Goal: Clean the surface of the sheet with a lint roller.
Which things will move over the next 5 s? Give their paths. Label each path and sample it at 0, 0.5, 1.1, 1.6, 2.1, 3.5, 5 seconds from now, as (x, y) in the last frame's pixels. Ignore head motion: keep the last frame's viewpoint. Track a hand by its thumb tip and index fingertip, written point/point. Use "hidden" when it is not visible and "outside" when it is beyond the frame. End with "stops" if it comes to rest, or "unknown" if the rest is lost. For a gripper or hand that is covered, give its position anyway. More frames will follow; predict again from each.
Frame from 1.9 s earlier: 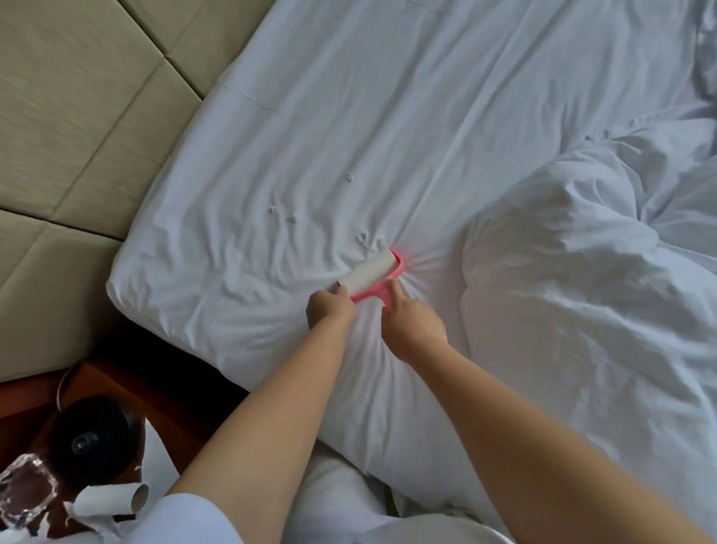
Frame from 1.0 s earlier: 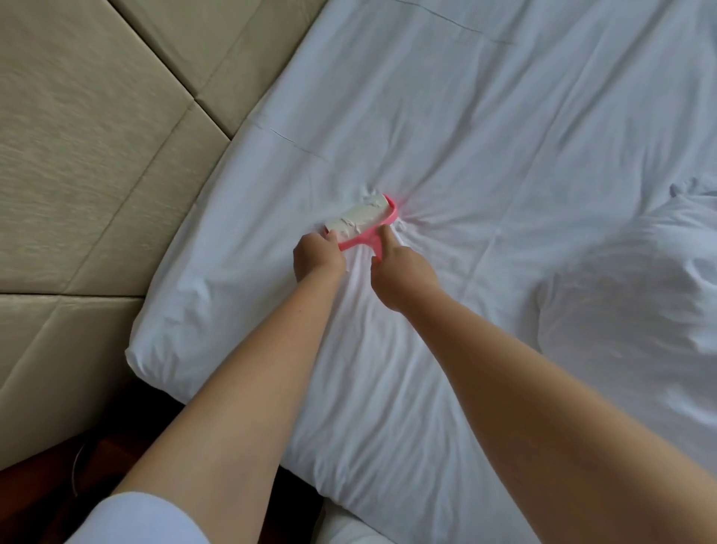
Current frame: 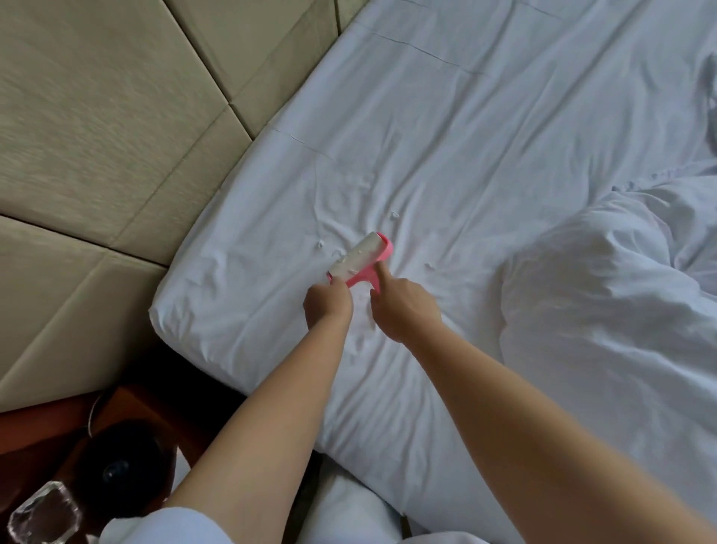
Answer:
pink lint roller: (362, 261) (319, 230) (337, 251) (431, 280) (412, 225) (472, 326) (373, 492)
left hand: (331, 278)/(336, 293) (294, 241)/(303, 259) (314, 267)/(326, 284) (409, 287)/(402, 304) (393, 230)/(387, 246) (448, 347)/(452, 356) (362, 460)/(361, 456)
right hand: (378, 288)/(375, 260) (331, 247)/(329, 221) (360, 276)/(352, 248) (450, 307)/(450, 265) (427, 245)/(425, 213) (494, 360)/(486, 323) (425, 543)/(426, 519)

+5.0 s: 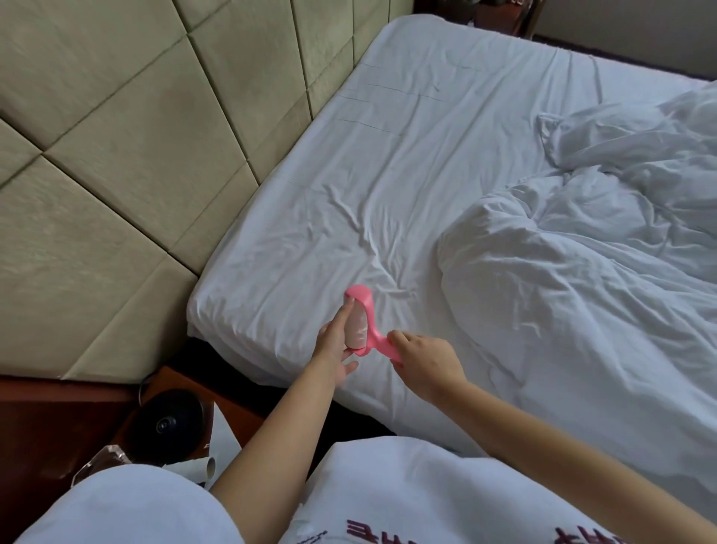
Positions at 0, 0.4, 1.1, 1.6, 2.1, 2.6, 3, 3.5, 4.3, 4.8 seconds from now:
pink lint roller: (363, 325) (342, 353) (368, 388) (499, 477) outside outside outside (523, 494) (410, 336) (354, 298)
left hand: (354, 297)/(354, 315) (334, 315)/(347, 331) (371, 356)/(374, 370) (517, 447)/(526, 460) outside outside outside (542, 467)/(496, 451) (401, 363)/(397, 354) (336, 331)/(328, 315)
right hand: (395, 347)/(395, 340) (408, 402)/(391, 382) (426, 410)/(421, 405) (526, 489)/(524, 487) outside outside outside (559, 492)/(547, 470) (425, 346)/(438, 347) (368, 308)/(379, 313)

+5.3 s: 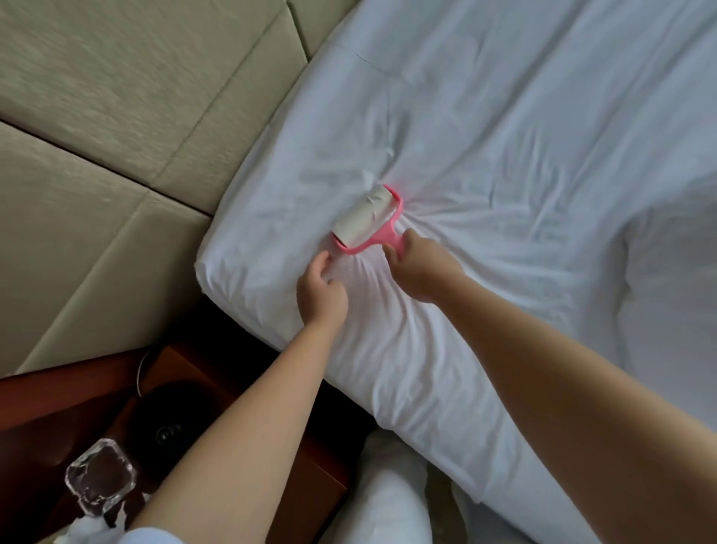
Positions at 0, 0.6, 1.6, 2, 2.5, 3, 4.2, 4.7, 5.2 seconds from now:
pink lint roller: (371, 222) (433, 302) (313, 239) (256, 187) (329, 225) (389, 219) (347, 159) (478, 209) (455, 153)
left hand: (329, 286)/(324, 255) (369, 348)/(328, 327) (282, 286)/(256, 278) (249, 247)/(232, 243) (252, 246)/(232, 238) (321, 249)/(298, 233) (304, 210)/(284, 197) (370, 208)/(351, 185) (385, 175)/(364, 152)
right hand: (386, 241)/(402, 251) (456, 333)/(470, 344) (325, 256)/(346, 259) (273, 209)/(294, 217) (353, 252)/(377, 256) (401, 246)/(417, 257) (363, 191)/(379, 201) (484, 239)/(488, 257) (462, 178)/(470, 195)

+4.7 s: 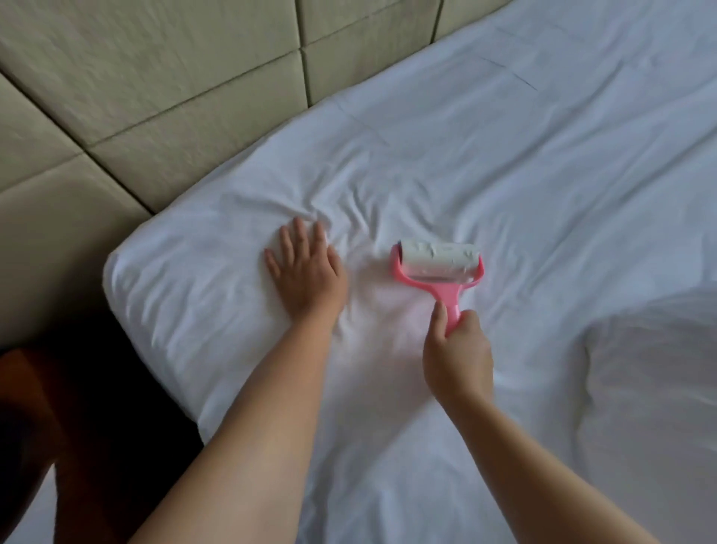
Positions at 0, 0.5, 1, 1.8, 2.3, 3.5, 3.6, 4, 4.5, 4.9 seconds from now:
pink lint roller: (439, 269) (426, 213) (408, 137) (418, 156) (441, 221) (465, 150) (460, 131) (455, 107) (470, 147) (500, 233)
left hand: (327, 246)/(315, 220) (353, 220)/(338, 195) (346, 180)/(332, 164) (350, 174)/(336, 158) (365, 224)/(351, 194) (404, 193)/(382, 172) (403, 188)/(381, 166) (405, 177)/(384, 149) (407, 169)/(389, 144) (442, 229)/(420, 197)
right hand: (440, 303)/(442, 326) (429, 239)/(434, 260) (409, 164)/(416, 182) (420, 179)/(427, 199) (446, 253)/(453, 273) (462, 174)/(468, 190) (459, 157)/(464, 175) (453, 134)/(457, 150) (474, 175)/(480, 195) (505, 268)/(510, 290)

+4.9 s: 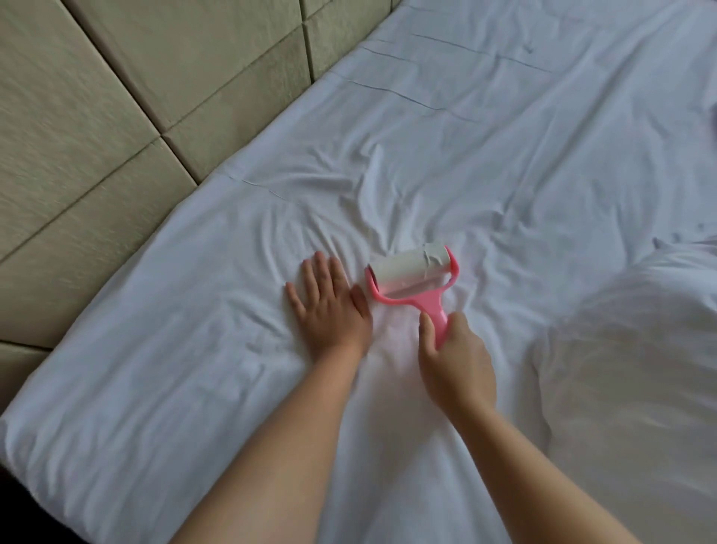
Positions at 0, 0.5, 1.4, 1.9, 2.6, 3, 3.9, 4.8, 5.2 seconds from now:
pink lint roller: (414, 277) (460, 265) (429, 166) (418, 141) (454, 217) (487, 298) (485, 331) (396, 222) (425, 279)
left hand: (358, 286)/(332, 253) (382, 295)/(359, 265) (368, 203)/(352, 183) (368, 185)/(351, 168) (375, 211)/(359, 193) (381, 294)/(367, 269) (371, 357)/(365, 311) (336, 295)/(323, 268) (339, 297)/(324, 272)
right hand: (429, 314)/(442, 334) (461, 298)/(470, 316) (428, 193)/(435, 210) (419, 167)/(425, 184) (460, 248)/(466, 264) (497, 336)/(501, 353) (496, 382)/(520, 402) (405, 251)/(417, 271) (438, 317)/(451, 337)

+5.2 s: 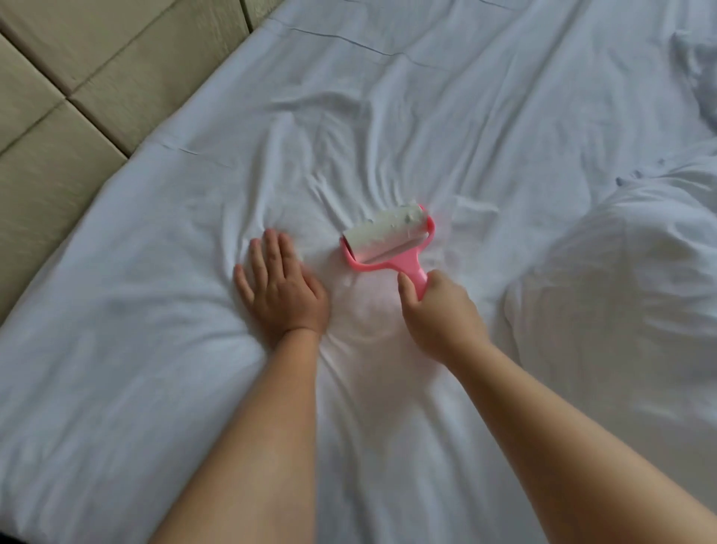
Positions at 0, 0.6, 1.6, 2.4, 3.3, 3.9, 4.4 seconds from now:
pink lint roller: (390, 240) (429, 386) (333, 220) (432, 410) (228, 257) (318, 390) outside
left hand: (302, 269)/(284, 244) (285, 342)/(264, 304) (247, 255)/(221, 226) (278, 464)/(273, 414) (193, 323)/(173, 286) (192, 420)/(184, 375) outside/(141, 523)
right hand: (406, 278)/(422, 298) (448, 422)/(458, 437) (352, 248)/(367, 262) (460, 447)/(467, 438) (246, 282)/(267, 298) (336, 420)/(351, 433) outside

